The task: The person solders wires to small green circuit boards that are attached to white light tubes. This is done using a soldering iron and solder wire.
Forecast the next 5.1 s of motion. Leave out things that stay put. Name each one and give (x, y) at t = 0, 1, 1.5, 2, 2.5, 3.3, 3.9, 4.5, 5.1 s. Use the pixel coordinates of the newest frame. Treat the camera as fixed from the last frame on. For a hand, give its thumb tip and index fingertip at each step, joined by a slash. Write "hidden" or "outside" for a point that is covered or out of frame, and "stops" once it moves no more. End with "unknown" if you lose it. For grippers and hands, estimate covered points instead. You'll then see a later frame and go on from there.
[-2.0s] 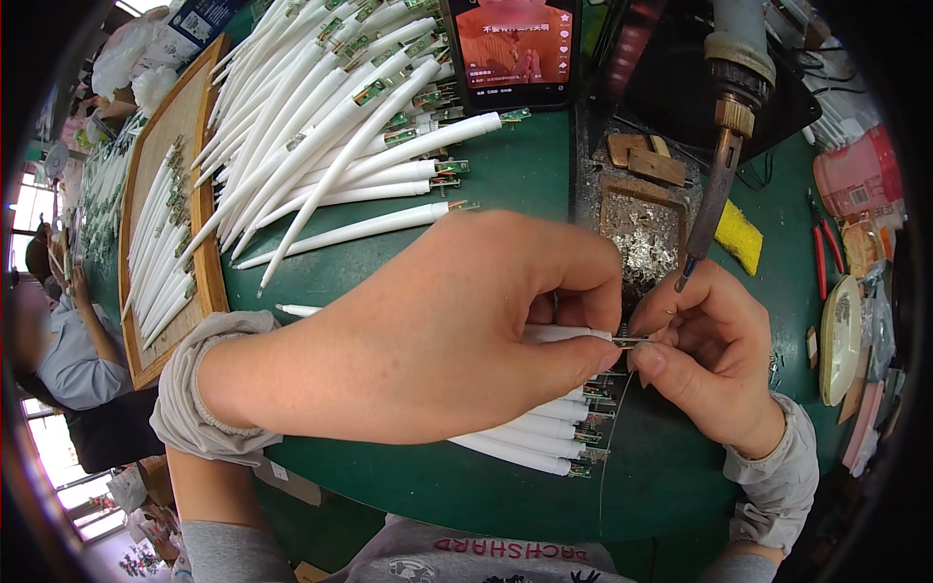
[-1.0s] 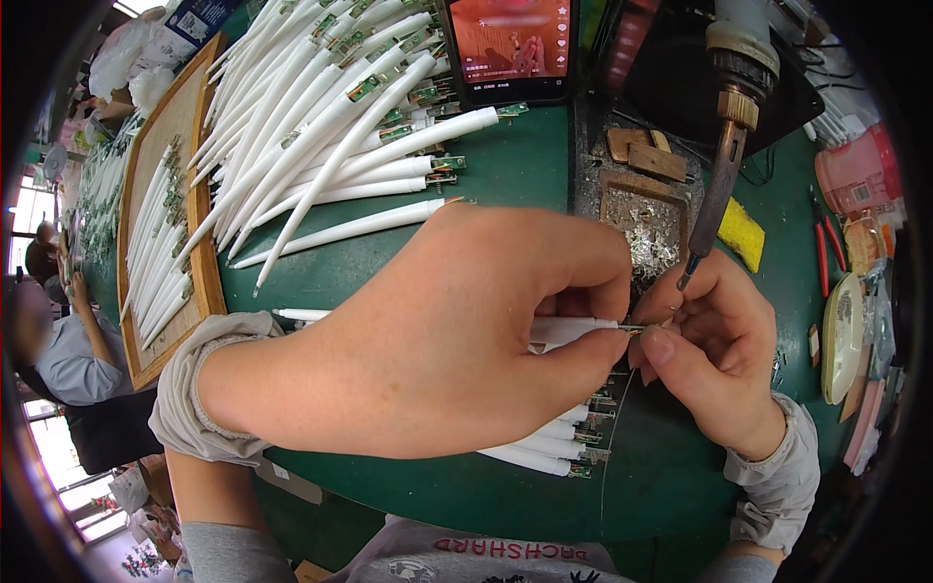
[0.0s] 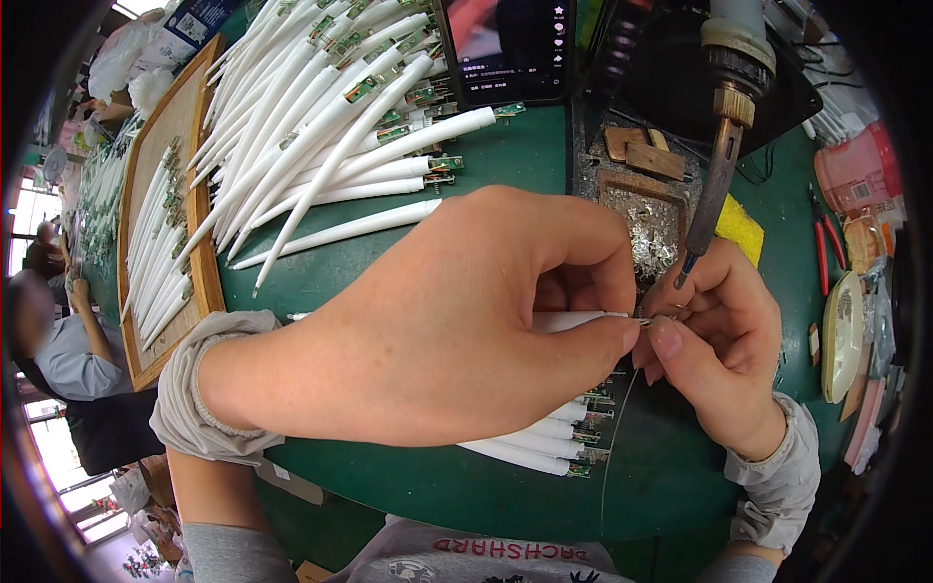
white light tube with green circuit board: (554, 321) (574, 288) (572, 287) (577, 292) (565, 306) (583, 304) hidden hidden (557, 369)
thin solder wire: (624, 405) (631, 408) (630, 405) (631, 412) (638, 410) (633, 407) (626, 404) (627, 403) (650, 423)
left hand: (610, 342)/(600, 326) (618, 309)/(610, 304) (627, 299)/(614, 298) (636, 306)/(622, 300) (611, 311)/(603, 312) (612, 329)/(612, 315) (621, 301)/(620, 287) (603, 295)/(601, 281) (593, 392)/(593, 369)
right hand: (652, 329)/(662, 300) (703, 310)/(708, 288) (701, 298)/(713, 279) (710, 294)/(722, 277) (699, 320)/(721, 275) (691, 324)/(703, 277) (701, 302)/(709, 273) (706, 295)/(712, 270) (685, 307)/(699, 283)

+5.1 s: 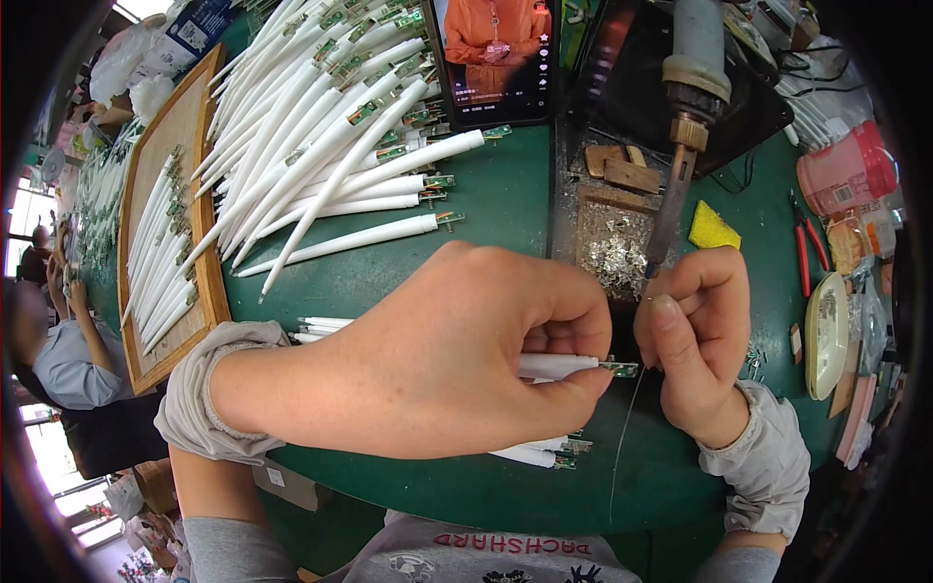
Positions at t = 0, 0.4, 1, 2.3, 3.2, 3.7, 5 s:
white light tube with green circuit board: (539, 366) (523, 373) (527, 332) hidden hidden hidden hidden
bunch of white light tubes: (525, 450) (525, 450) (500, 398) (461, 465) (477, 451) (112, 210) (152, 203)
thin solder wire: (628, 415) (625, 418) (623, 415) (621, 403) (621, 410) (607, 474) (645, 448)
left hand: (573, 387)/(572, 366) (545, 384)/(560, 359) (456, 440)/(509, 335) (472, 489)/(503, 431) (460, 455)/(509, 410) (118, 237)/(108, 189) (140, 297)/(136, 285)
right hand: (657, 309)/(671, 287) (636, 302)/(650, 288) (628, 283)/(640, 277) (613, 315)/(628, 307) (612, 321)/(625, 312) (613, 384)/(629, 372) (667, 356)/(682, 348)

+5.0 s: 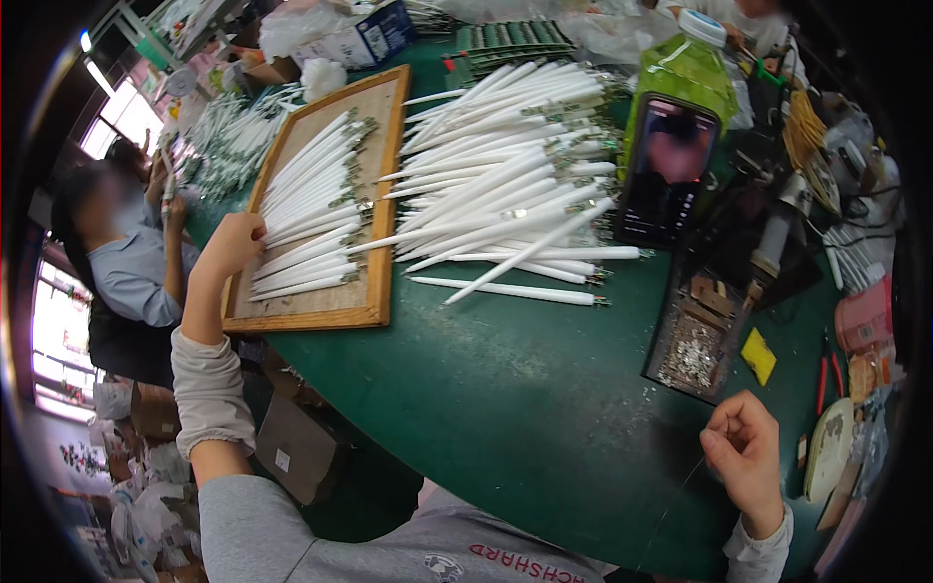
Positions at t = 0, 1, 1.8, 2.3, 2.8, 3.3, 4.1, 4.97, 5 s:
thin solder wire: (676, 496) (704, 511) (712, 462) (724, 507) (674, 483) (667, 484) (661, 462) (673, 465) (671, 464)
yellow sponge: (758, 356) (699, 423) (711, 358) (752, 371) (750, 362) stops
white light tube with green circuit board: (531, 252) (583, 214) (580, 327) (594, 368) (633, 299) (622, 324) (671, 409) (642, 383) (643, 380)
left hand: (257, 248)/(257, 236) (551, 244)/(545, 236) (590, 289)/(567, 265) (619, 330)/(607, 301) (611, 326)/(605, 309) (608, 337)/(605, 320) (664, 416)/(661, 411) (669, 397)/(668, 391) (671, 396)/(669, 389)
right hand: (707, 429)/(718, 426) (720, 438)/(734, 416) (722, 383)/(733, 384) (762, 389)/(777, 379) (681, 426)/(689, 420) (676, 432)/(685, 428) (693, 424)/(698, 400) (714, 407)/(722, 400) (713, 406)/(722, 400)

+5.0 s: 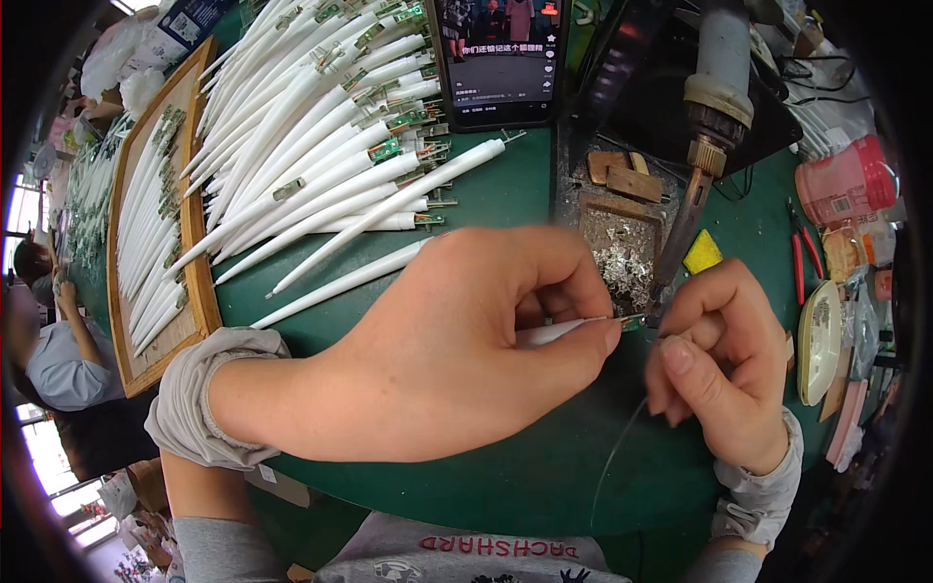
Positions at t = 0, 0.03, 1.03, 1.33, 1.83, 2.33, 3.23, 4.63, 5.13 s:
thin solder wire: (615, 445) (612, 444) (605, 412) (616, 406) (606, 433) (616, 408) (599, 407) (632, 434) (586, 428)
white light tube with green circuit board: (536, 334) (536, 330) (545, 315) (548, 310) (577, 336) (560, 317) (575, 296) (457, 385) (457, 385)
white light tube with green circuit board: (350, 280) (350, 280) (350, 280) (350, 280) (350, 280) (350, 280) (350, 280) (436, 230) (534, 347)
left hand: (589, 344)/(586, 333) (591, 343)/(586, 330) (611, 322)/(603, 315) (598, 327)/(593, 319) (587, 342)/(591, 325) (589, 343)/(583, 327) (612, 317)/(606, 301) (405, 270)/(395, 257) (550, 369)/(561, 337)
right hand: (666, 350)/(678, 331) (664, 348)/(677, 331) (681, 316)/(699, 299) (658, 325)/(674, 283) (630, 343)/(633, 319) (657, 364)/(676, 316) (676, 305)/(687, 295) (626, 339)/(637, 337) (618, 360)/(612, 320)

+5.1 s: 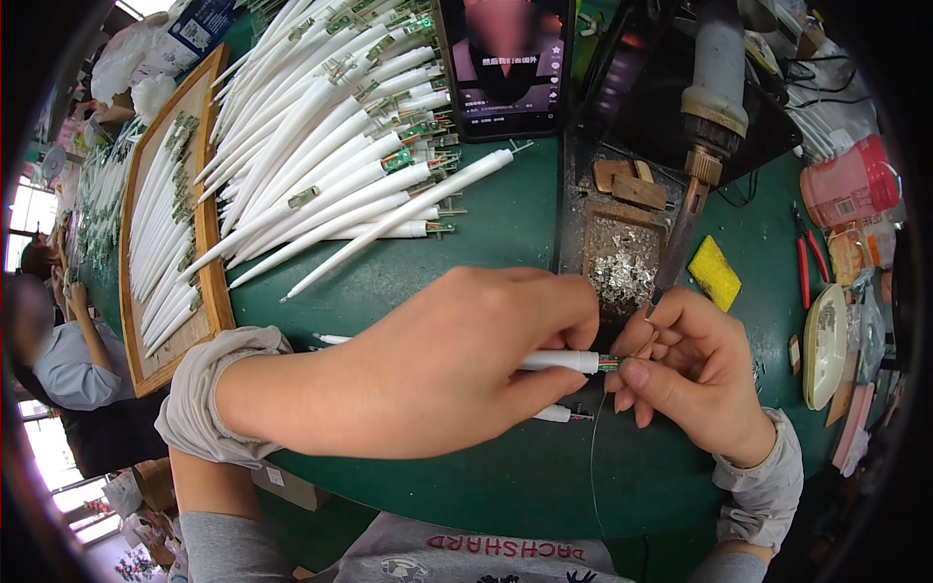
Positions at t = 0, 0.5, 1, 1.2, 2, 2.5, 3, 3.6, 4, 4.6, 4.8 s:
thin solder wire: (592, 437) (597, 435) (595, 437) (596, 434) (612, 423) (609, 424) (611, 418) (615, 415) (610, 420) stops
white light tube with green circuit board: (542, 360) (557, 354) (554, 357) (553, 355) (548, 311) (546, 317) (544, 310) (544, 320) (549, 328) (566, 308) (614, 303)
left hand: (558, 381)/(568, 350) (590, 376)/(577, 367) (588, 367)/(584, 352) (589, 366)/(589, 351) (595, 325)/(592, 310) (601, 334)/(604, 313) (598, 327)/(594, 314) (599, 336)/(593, 327) (603, 345)/(594, 334) (597, 335)/(591, 314) (608, 331)/(601, 309)
right hand: (624, 372)/(619, 333) (633, 376)/(630, 336) (627, 373)/(638, 340) (627, 373)/(642, 346) (670, 332)/(683, 315) (666, 342)/(686, 317) (667, 337)/(681, 310) (649, 348)/(674, 297) (637, 348)/(656, 307) (670, 333)/(675, 310) (674, 330)/(683, 302)

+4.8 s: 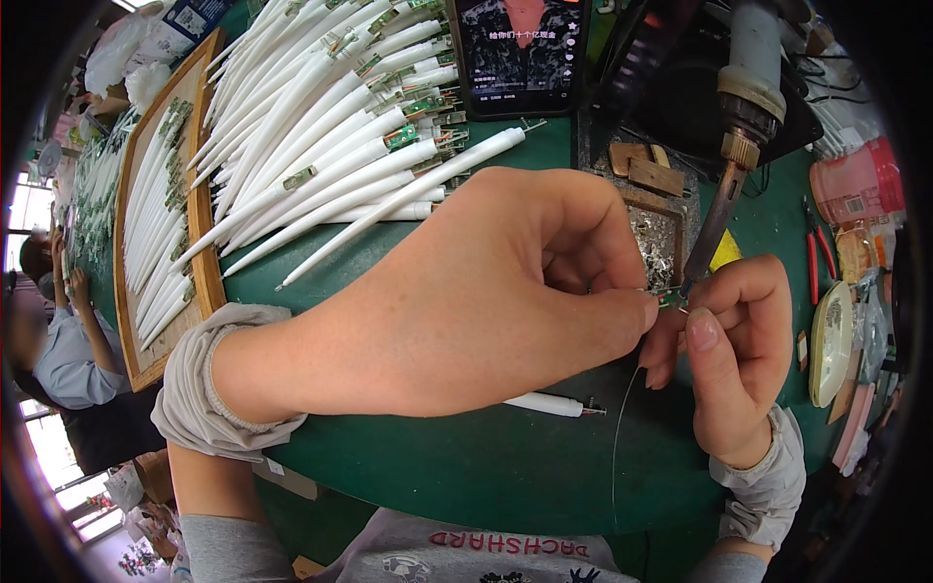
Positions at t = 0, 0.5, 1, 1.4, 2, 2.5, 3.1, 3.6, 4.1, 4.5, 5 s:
thin solder wire: (622, 408) (625, 403) (634, 405) (640, 411) (637, 411) (637, 415) (637, 408) (621, 430) (617, 423) (617, 423) (627, 414)
white light tube with green circuit board: (639, 293) (642, 293) (659, 298) (656, 299) (577, 329) (392, 353) (519, 378) hidden hidden hidden hidden
white light tube with green circuit board: (399, 197) (399, 197) (399, 197) (399, 197) (399, 197) (399, 197) (334, 272) (567, 340) (565, 336) (568, 336) (572, 323)
left hand: (627, 322)/(620, 298) (615, 312)/(608, 295) (621, 318)/(619, 298) (620, 315)/(614, 296) (611, 353)/(602, 333) (560, 392)/(564, 368) (536, 271)/(546, 244) (598, 359)/(601, 333) (605, 357)/(599, 339) (604, 359)/(598, 340) (609, 345)/(604, 330)
right hand: (693, 322)/(702, 293) (697, 308)/(704, 284) (698, 285)/(704, 283) (702, 282)/(710, 283) (686, 299)/(693, 288) (679, 308)/(689, 297) (671, 324)/(683, 285) (656, 351)/(658, 317) (644, 359)/(656, 314) (645, 357)/(655, 313) (709, 309)/(694, 270)

